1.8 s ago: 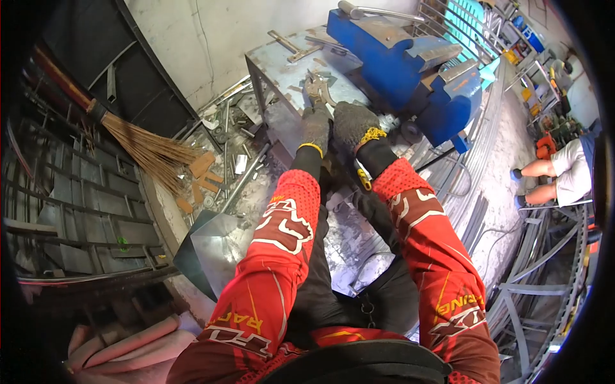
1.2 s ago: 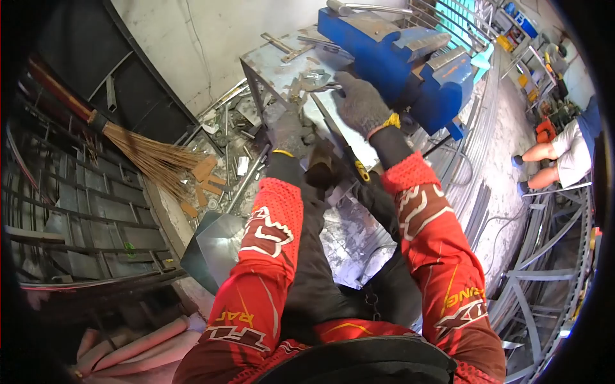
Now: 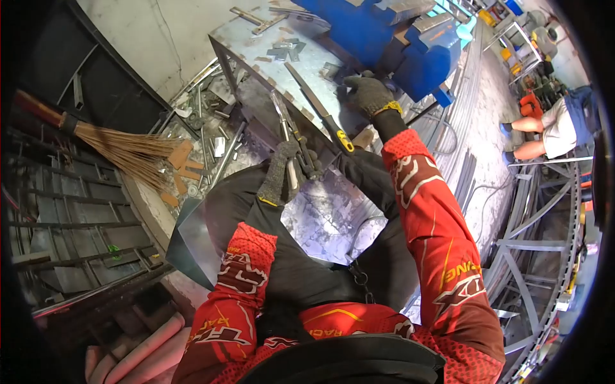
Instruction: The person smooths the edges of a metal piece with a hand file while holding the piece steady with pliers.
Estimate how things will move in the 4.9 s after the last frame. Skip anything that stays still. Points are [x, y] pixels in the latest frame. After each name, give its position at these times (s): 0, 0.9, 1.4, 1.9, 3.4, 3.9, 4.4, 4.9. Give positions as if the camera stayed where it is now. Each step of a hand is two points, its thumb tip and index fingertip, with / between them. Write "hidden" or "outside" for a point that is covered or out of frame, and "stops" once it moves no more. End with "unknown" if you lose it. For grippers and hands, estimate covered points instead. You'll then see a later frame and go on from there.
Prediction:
metal locking pliers: [291, 136] [295, 137] [326, 163] [332, 162] [333, 158] [333, 156] [336, 151] [364, 160]
small flat metal plate: hidden hidden [353, 94] [347, 115] [347, 114] [347, 115] [349, 116] [382, 135]
left hand: [290, 141]/[303, 140] [299, 146]/[313, 144] [330, 172]/[327, 174] [337, 180]/[328, 177] [337, 176]/[332, 176] [336, 176]/[330, 178] [335, 178]/[330, 169] [351, 191]/[358, 171]
right hand: [347, 94]/[345, 87] [348, 103]/[349, 91] [356, 107]/[354, 95] [357, 114]/[351, 108] [356, 115]/[350, 108] [355, 115]/[349, 108] [361, 117]/[356, 108] [335, 167]/[351, 152]

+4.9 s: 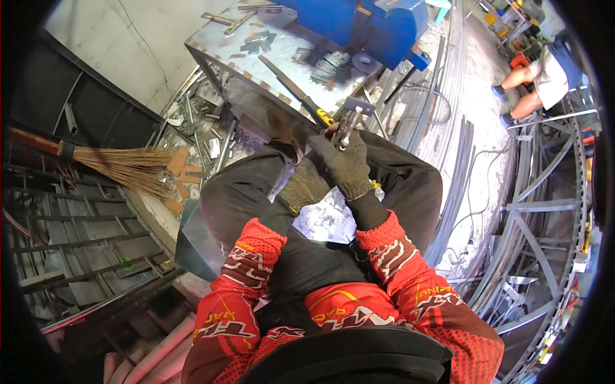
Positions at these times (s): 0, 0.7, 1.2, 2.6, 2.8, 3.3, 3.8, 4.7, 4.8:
metal locking pliers: [344, 132] [338, 139] [268, 138] [284, 134] [283, 133] [286, 140] stops
hand file with yellow-black handle: [298, 93] [298, 93] [298, 93] [360, 141] [349, 142] [337, 145] [337, 149] [326, 129] [337, 151]
small flat metal plate: [358, 106] [365, 111] [302, 121] [320, 122] [317, 120] [320, 133] stops
left hand: [337, 166]/[341, 145] [327, 162]/[325, 147] [256, 158]/[251, 137] [275, 156]/[270, 140] [271, 152]/[267, 137] [274, 158]/[268, 146] stops
right hand: [315, 143]/[329, 127] [322, 153]/[335, 132] [309, 120]/[321, 105] [367, 194]/[366, 177] [361, 174]/[351, 173] [356, 182]/[356, 165] [355, 185]/[351, 164] [344, 167]/[343, 148] [353, 183]/[352, 163]

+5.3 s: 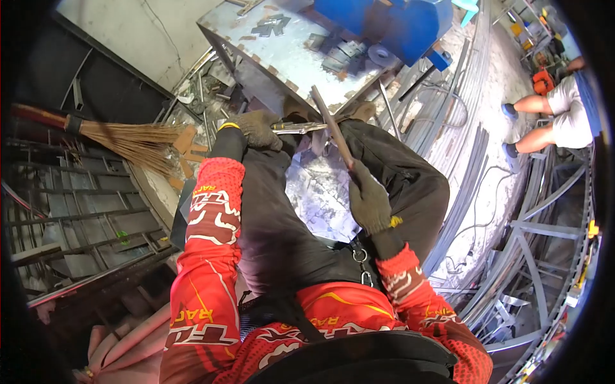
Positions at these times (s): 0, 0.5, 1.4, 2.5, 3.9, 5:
metal locking pliers: [290, 128] [290, 128] [291, 129] [289, 128] [288, 127] [269, 106]
hand file with yellow-black handle: [338, 137] [336, 131] [323, 103] [325, 112] [332, 124] [387, 120]
small flat metal plate: [328, 126] [327, 126] [328, 128] [326, 127] [325, 121] [260, 65]
left hand: [275, 149]/[272, 132] [276, 148]/[273, 131] [277, 149]/[276, 130] [275, 150]/[276, 127] [270, 148]/[273, 134] [295, 128]/[291, 131]
right hand: [350, 177]/[353, 157] [348, 167]/[350, 150] [338, 146]/[340, 127] [339, 154]/[341, 135] [348, 167]/[352, 144] [380, 158]/[388, 143]

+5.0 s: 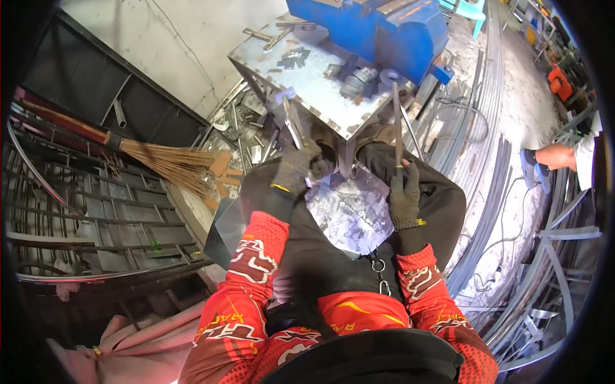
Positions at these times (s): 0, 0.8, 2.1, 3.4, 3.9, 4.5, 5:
metal locking pliers: [295, 130] [358, 162] [362, 160] [326, 159] [311, 135] [313, 142] [315, 139]
hand file with yellow-black handle: [399, 136] [370, 144] [353, 147] [393, 158] [379, 144] [351, 132] [350, 137]
small flat metal plate: [285, 95] [339, 137] [346, 143] [332, 126] [339, 128] stops
left hand: [318, 148]/[315, 152] [372, 168]/[379, 169] [375, 189]/[381, 190] [341, 183]/[341, 183] [309, 153]/[301, 145] [320, 156]/[298, 157] [319, 158]/[300, 159]
right hand: [395, 172]/[402, 158] [381, 180]/[384, 164] [360, 181]/[363, 172] [397, 197]/[399, 186] [384, 189]/[390, 174] [356, 171]/[363, 147] [355, 175]/[361, 153]

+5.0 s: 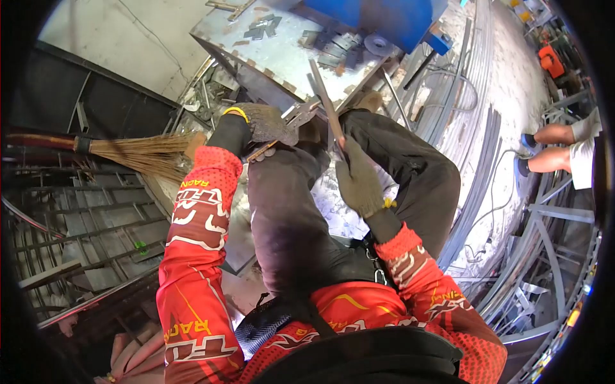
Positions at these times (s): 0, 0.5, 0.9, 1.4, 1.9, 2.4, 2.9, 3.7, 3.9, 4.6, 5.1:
metal locking pliers: [291, 121] [295, 120] [295, 118] [296, 120] [295, 121] [295, 119] [288, 117] [297, 129] [297, 121] [305, 130] [298, 129]
hand file with yellow-black handle: [332, 115] [333, 111] [339, 127] [338, 127] [338, 117] [332, 109] [344, 122] [373, 146] [374, 148] [354, 133] [339, 122]
small flat metal plate: [316, 102] [320, 102] [320, 103] [322, 105] [321, 104] [318, 101] [317, 98] [322, 103] [331, 105] [335, 124] [328, 121]
left hand: [297, 143]/[276, 145] [286, 144]/[276, 143] [288, 146]/[276, 145] [288, 145]/[276, 146] [288, 146]/[276, 144] [288, 141]/[277, 142] [289, 138]/[276, 138] [291, 152]/[279, 131] [287, 138]/[282, 123] [281, 141]/[279, 130] [278, 142]/[273, 134]
right hand: [340, 159]/[346, 133] [345, 151]/[348, 127] [351, 169]/[356, 143] [348, 168]/[353, 143] [347, 157]/[352, 135] [338, 152]/[344, 131] [351, 172]/[361, 146] [371, 197]/[382, 170] [373, 198]/[383, 172] [364, 186]/[372, 156] [352, 176]/[358, 147]

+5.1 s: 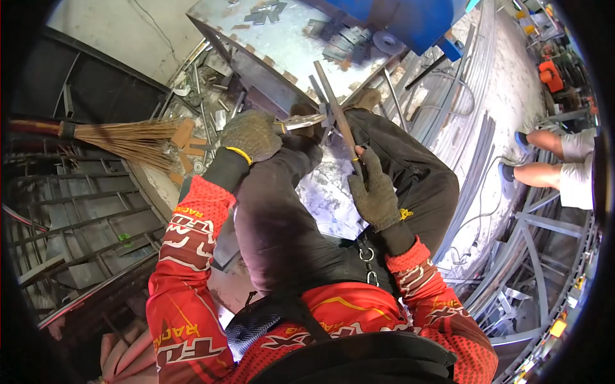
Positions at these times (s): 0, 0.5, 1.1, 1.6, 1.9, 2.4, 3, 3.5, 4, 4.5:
hand file with yellow-black handle: [342, 120] [335, 119] [335, 116] [342, 123] [315, 85] [317, 92] [340, 112] [345, 91] [321, 93] [326, 92]
right hand: [352, 177]/[360, 147] [347, 168]/[353, 142] [361, 160]/[360, 135] [371, 162]/[368, 140] [344, 125]/[341, 102] [348, 136]/[346, 110] [362, 158]/[362, 131] [356, 138]/[361, 115] [344, 141]/[346, 116] [352, 142]/[352, 117]

